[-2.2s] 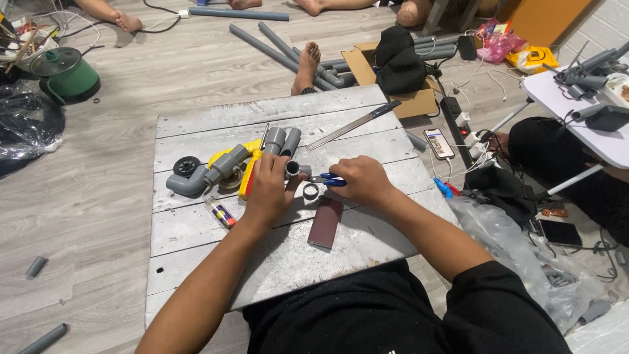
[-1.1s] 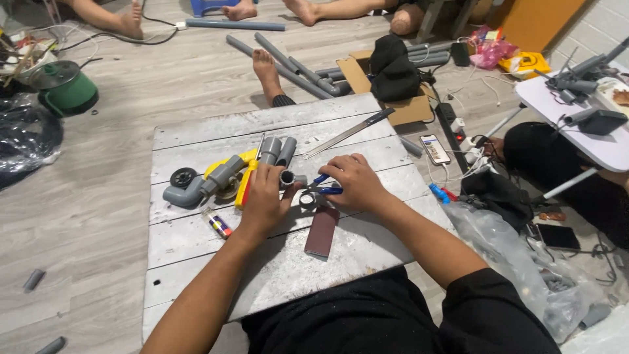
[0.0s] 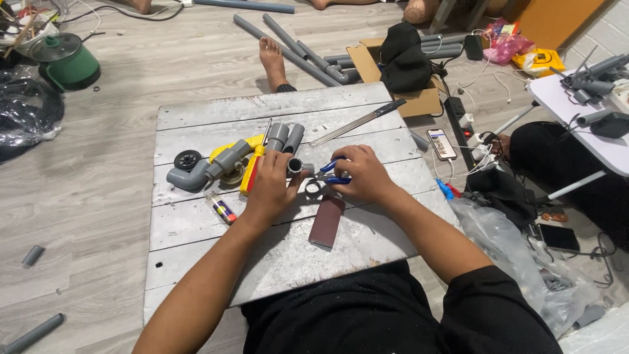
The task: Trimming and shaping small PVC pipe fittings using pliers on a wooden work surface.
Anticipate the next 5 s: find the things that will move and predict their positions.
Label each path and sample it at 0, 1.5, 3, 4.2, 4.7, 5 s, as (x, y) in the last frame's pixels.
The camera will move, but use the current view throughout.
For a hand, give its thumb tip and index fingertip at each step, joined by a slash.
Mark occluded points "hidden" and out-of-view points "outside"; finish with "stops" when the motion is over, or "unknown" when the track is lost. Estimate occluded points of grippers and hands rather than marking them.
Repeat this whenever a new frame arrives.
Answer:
grey PVC elbow fitting with notched ends: (297, 167) (298, 172) (294, 168) (307, 176) stops
right hand: (330, 186)/(340, 177) (327, 192)/(329, 163) (322, 187)/(324, 166) (331, 182)/(325, 179) (331, 182)/(327, 183) (332, 179)/(329, 183)

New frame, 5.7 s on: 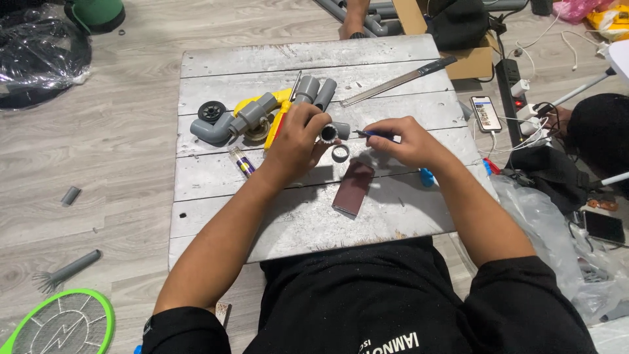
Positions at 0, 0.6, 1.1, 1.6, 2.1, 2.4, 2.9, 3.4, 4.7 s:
grey PVC elbow fitting with notched ends: (333, 132) (341, 140) (344, 145) (345, 146) (344, 143) (344, 144) (343, 145) (343, 147) (333, 137)
blue-handled cutting pliers: (374, 135) (375, 141) (378, 146) (378, 149) (379, 145) (378, 146) (376, 147) (378, 149) (378, 132)
left hand: (329, 135)/(332, 120) (330, 139)/(341, 132) (333, 143)/(345, 136) (332, 146)/(346, 137) (332, 142)/(339, 138) (329, 143)/(340, 136) (330, 146)/(339, 135) (330, 148)/(338, 138) (338, 142)/(336, 123)
right hand: (370, 139)/(362, 135) (368, 147)/(357, 140) (367, 163)/(358, 143) (369, 165)/(360, 148) (373, 162)/(364, 152) (365, 162)/(362, 154) (369, 162)/(362, 155) (371, 163)/(364, 155) (367, 133)/(370, 107)

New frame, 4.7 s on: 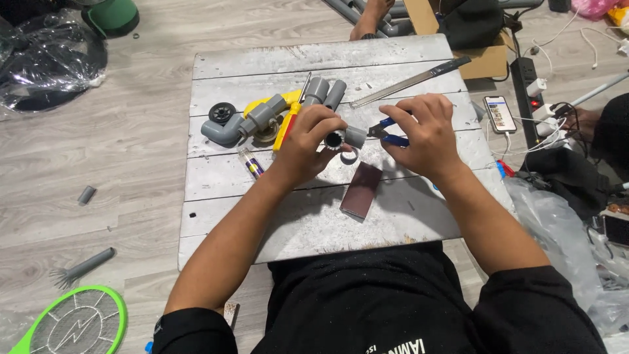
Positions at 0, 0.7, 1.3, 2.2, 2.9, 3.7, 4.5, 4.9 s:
blue-handled cutting pliers: (389, 132) (383, 142) (385, 141) (386, 132) (381, 141) stops
right hand: (378, 133)/(381, 107) (380, 135)/(377, 123) (384, 136)/(385, 128) (383, 122)/(379, 111) (382, 135)/(382, 125) (381, 137)/(382, 131) (379, 139)/(376, 123) (373, 140)/(368, 117)

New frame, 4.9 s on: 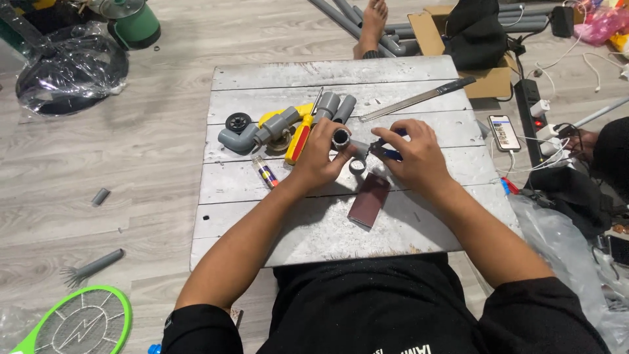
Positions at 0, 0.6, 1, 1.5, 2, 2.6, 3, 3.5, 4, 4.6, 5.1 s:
left hand: (358, 148)/(348, 134) (351, 140)/(343, 127) (352, 145)/(345, 129) (357, 150)/(352, 136) (352, 146)/(346, 130) (354, 147)/(348, 133) (352, 149)/(345, 134) (343, 138)/(340, 129) (351, 145)/(342, 130) (352, 152)/(346, 137) (352, 150)/(346, 134)
right hand: (379, 151)/(375, 129) (378, 155)/(374, 135) (372, 159)/(371, 142) (379, 156)/(372, 146) (379, 156)/(371, 149) (376, 154)/(374, 141) (375, 155)/(370, 148) (377, 152)/(372, 142) (373, 151)/(376, 130) (371, 159)/(376, 142) (372, 161)/(380, 148)

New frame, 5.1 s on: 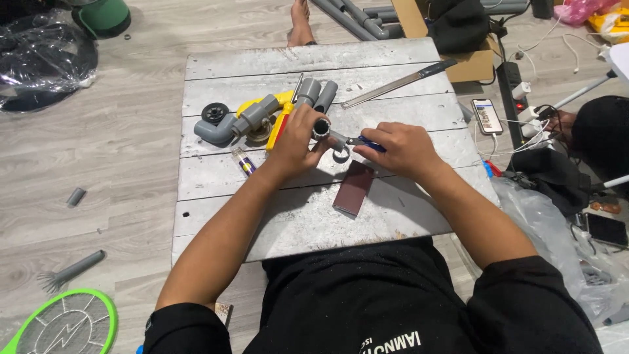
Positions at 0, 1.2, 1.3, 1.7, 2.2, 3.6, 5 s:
left hand: (335, 138)/(328, 121) (332, 125)/(319, 114) (331, 124)/(318, 113) (331, 123)/(316, 114) (331, 126)/(316, 113) (336, 133)/(323, 118) (334, 128)/(321, 116)
right hand: (356, 148)/(365, 135) (352, 146)/(356, 123) (351, 148)/(354, 123) (350, 146)/(354, 120) (353, 144)/(356, 120) (357, 154)/(357, 130) (355, 150)/(365, 124)

